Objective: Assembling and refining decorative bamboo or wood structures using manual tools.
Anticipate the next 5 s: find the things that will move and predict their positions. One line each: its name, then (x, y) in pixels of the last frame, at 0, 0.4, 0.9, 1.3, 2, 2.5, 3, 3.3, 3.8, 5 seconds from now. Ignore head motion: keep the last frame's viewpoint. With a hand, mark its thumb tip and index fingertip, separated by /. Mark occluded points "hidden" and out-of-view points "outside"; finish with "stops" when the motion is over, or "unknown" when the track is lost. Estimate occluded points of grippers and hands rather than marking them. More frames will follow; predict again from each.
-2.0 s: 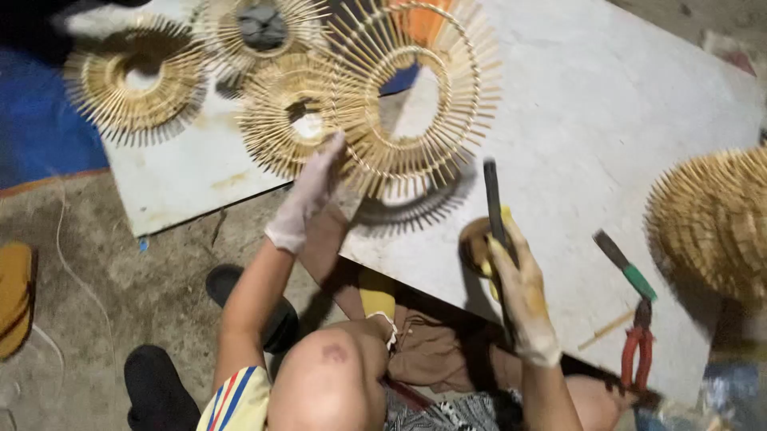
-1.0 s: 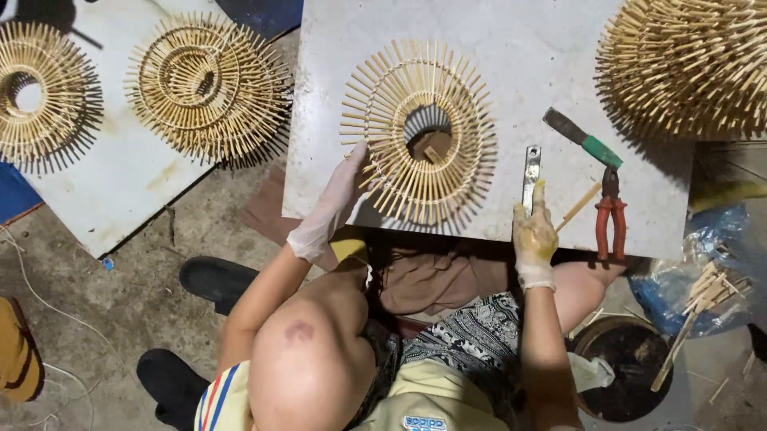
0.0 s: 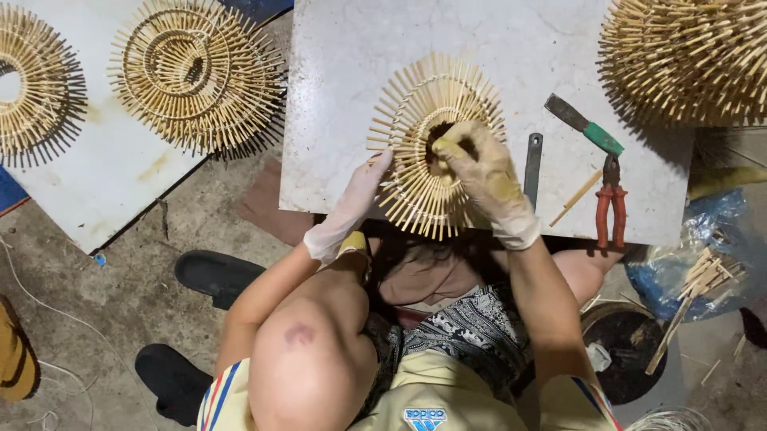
woven bamboo sunburst ring: (441, 144) (447, 145) (448, 153) (448, 154) (451, 151) (450, 156) (452, 158) (452, 154) (450, 158) (441, 164)
left hand: (389, 154)/(405, 166) (393, 154)/(412, 163) (393, 154)/(413, 164) (398, 161)/(411, 175) (396, 160)/(412, 172) (401, 177)/(402, 173) (375, 161)/(414, 168) (402, 180)/(409, 164) (396, 177)/(404, 164) (382, 160)/(386, 156)
right hand: (434, 148)/(437, 155) (400, 175)/(403, 165) (409, 166)/(419, 161) (414, 173)/(415, 166) (409, 170)/(415, 163) (421, 184)/(419, 176) (418, 177)/(424, 185) (422, 174)/(425, 169) (418, 173)/(419, 175) (396, 177)/(389, 166)

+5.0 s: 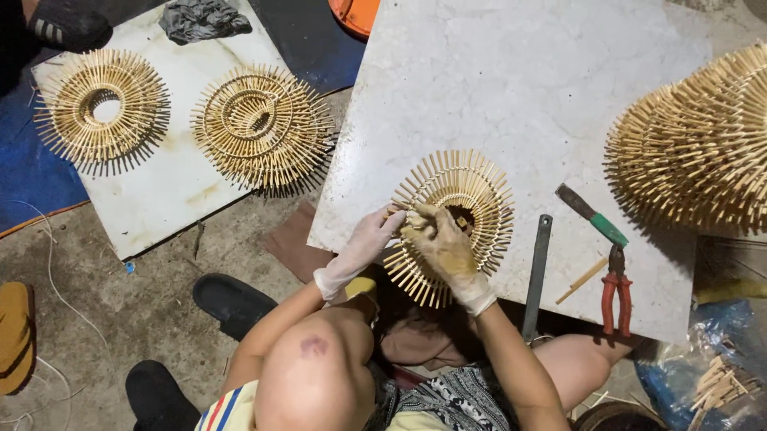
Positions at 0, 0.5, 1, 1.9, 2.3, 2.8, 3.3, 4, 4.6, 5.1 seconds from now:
woven bamboo sunburst ring: (453, 224) (455, 210) (448, 224) (434, 154) (446, 153) (445, 149) (458, 157) (457, 157) (485, 177) (477, 166)
flat dark metal file: (537, 275) (537, 275) (537, 275) (537, 275) (542, 263) (531, 270) (504, 266) (470, 239) (521, 232) (494, 239)
left hand: (402, 214)/(405, 212) (402, 213)/(409, 209) (395, 207)/(404, 218) (375, 181)/(392, 182) (378, 178)/(397, 178) (388, 183)/(397, 179) (395, 190)/(403, 182) (396, 191)/(401, 182) (404, 205)/(409, 189) (402, 213)/(407, 188)
right hand: (412, 229)/(407, 218) (419, 225)/(416, 220) (397, 250)/(404, 248) (519, 270)/(552, 261) (534, 259)/(545, 257) (506, 268)/(529, 248) (477, 223)/(480, 199) (479, 217)/(477, 200) (510, 203)/(493, 200) (470, 211)/(464, 192)

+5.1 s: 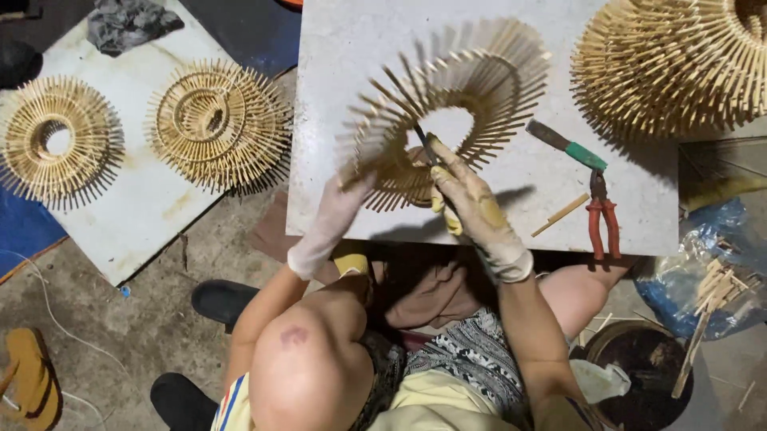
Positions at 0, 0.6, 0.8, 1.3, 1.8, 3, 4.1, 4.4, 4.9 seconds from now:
woven bamboo sunburst ring: (441, 122) (433, 134) (433, 137) (436, 136) (446, 143) (432, 114) (448, 128) (431, 120) (424, 121)
flat dark metal file: (455, 198) (442, 214) (449, 234) (449, 219) (454, 201) (436, 193) (455, 201) (451, 184) (427, 209)
left hand: (373, 187)/(374, 159) (370, 173)/(375, 166) (370, 176)/(376, 172) (373, 177)/(377, 168) (373, 187)/(374, 171) (360, 153)/(367, 151) (377, 164)/(361, 122) (370, 168)/(372, 162) (366, 165)/(371, 159)
right hand: (440, 172)/(434, 153) (436, 198)/(426, 188) (437, 190)/(435, 169) (440, 192)/(431, 178) (457, 176)/(445, 171) (423, 176)/(425, 147) (439, 175)/(437, 152) (441, 174)/(440, 139) (425, 185)/(424, 164)

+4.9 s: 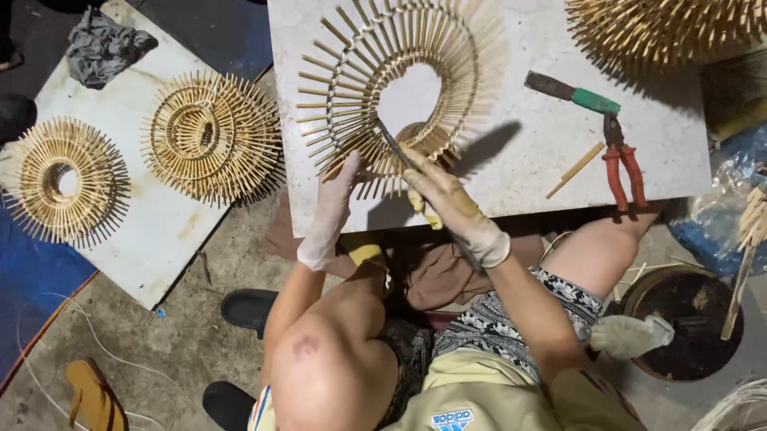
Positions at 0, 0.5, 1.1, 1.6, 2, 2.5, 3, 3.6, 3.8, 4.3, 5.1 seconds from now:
woven bamboo sunburst ring: (406, 96) (411, 95) (439, 107) (435, 119) (365, 74) (382, 86) (386, 77) (419, 91) (426, 104) (391, 76) (396, 88)
flat dark metal file: (425, 192) (437, 199) (465, 159) (430, 151) (446, 149) (414, 170) (419, 168) (425, 131) (423, 144) (413, 174) (434, 173)
left hand: (353, 157)/(359, 148) (359, 156)/(365, 148) (366, 172)/(356, 141) (362, 184)/(359, 160) (319, 146)/(325, 131) (327, 146)/(331, 129) (326, 143)/(331, 131) (335, 156)/(327, 126) (350, 165)/(348, 147) (333, 140)/(336, 129) (338, 147)/(340, 134)
right hand: (418, 168)/(414, 143) (416, 163)/(415, 138) (456, 136)/(450, 119) (424, 142)/(414, 125) (438, 136)/(429, 104) (397, 161)/(392, 124) (406, 167)/(400, 129) (421, 140)/(407, 119) (402, 137)/(396, 115) (409, 154)/(401, 141) (416, 157)/(416, 129)

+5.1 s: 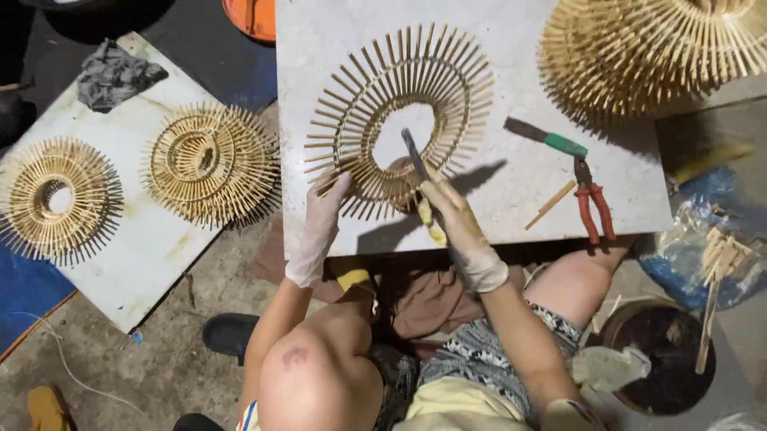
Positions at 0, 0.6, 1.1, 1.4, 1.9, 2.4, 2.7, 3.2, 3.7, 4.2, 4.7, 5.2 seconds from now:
woven bamboo sunburst ring: (401, 128) (404, 147) (438, 145) (402, 133) (412, 133) (332, 112) (354, 134) (383, 181) (374, 198) (376, 202) (388, 205) (399, 204)
flat dark metal file: (434, 204) (470, 215) (470, 206) (478, 193) (439, 208) (455, 236) (474, 197) (500, 178) (470, 182) stops
round wooden block with handle: (410, 183) (410, 183) (410, 183) (410, 183) (410, 183) (410, 183) (458, 130) (433, 81) stops
left hand: (347, 176)/(349, 165) (350, 194)/(343, 176) (364, 197)/(361, 178) (343, 185)/(345, 171) (347, 185)/(352, 175) (294, 173)/(289, 157) (316, 192)/(312, 170) (368, 256)/(376, 222) (413, 209)/(409, 173) (414, 211)/(411, 175) (363, 205)/(355, 178) (380, 223)/(367, 197)
right hand: (419, 187)/(418, 164) (435, 175)/(418, 165) (426, 191)/(418, 173) (443, 191)/(443, 165) (425, 192)/(423, 167) (421, 224)/(418, 205) (454, 187)/(454, 176) (506, 182)/(522, 154) (462, 256)/(450, 262) (426, 250)/(419, 267) (420, 219)/(429, 197) (387, 185)/(417, 173)

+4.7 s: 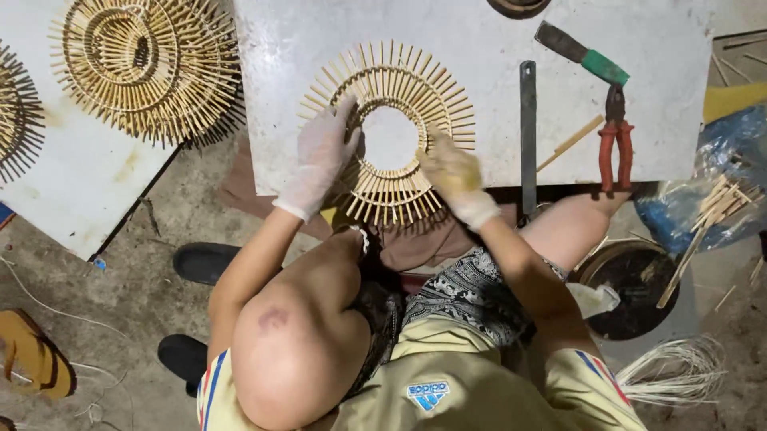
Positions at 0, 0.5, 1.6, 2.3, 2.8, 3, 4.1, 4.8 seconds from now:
woven bamboo sunburst ring: (388, 138) (402, 137) (412, 149) (405, 144) (407, 143) (398, 150) (383, 136) (389, 123)
round wooden block with handle: (518, 2) (518, 2) (518, 2) (518, 2) (518, 2) (518, 2) (518, 2) outside
left hand: (358, 135)/(349, 100) (377, 158)/(362, 125) (387, 186)/(369, 147) (372, 153)/(359, 118) (383, 166)/(366, 128) (373, 166)/(357, 128) (419, 166)/(418, 110) (365, 109)/(358, 95)
right hand: (425, 157)/(437, 130) (390, 113)/(428, 100) (393, 119)/(426, 116) (440, 140)/(450, 135) (416, 113)/(438, 122) (415, 116)/(435, 128) (437, 211)/(438, 233) (518, 2)/outside

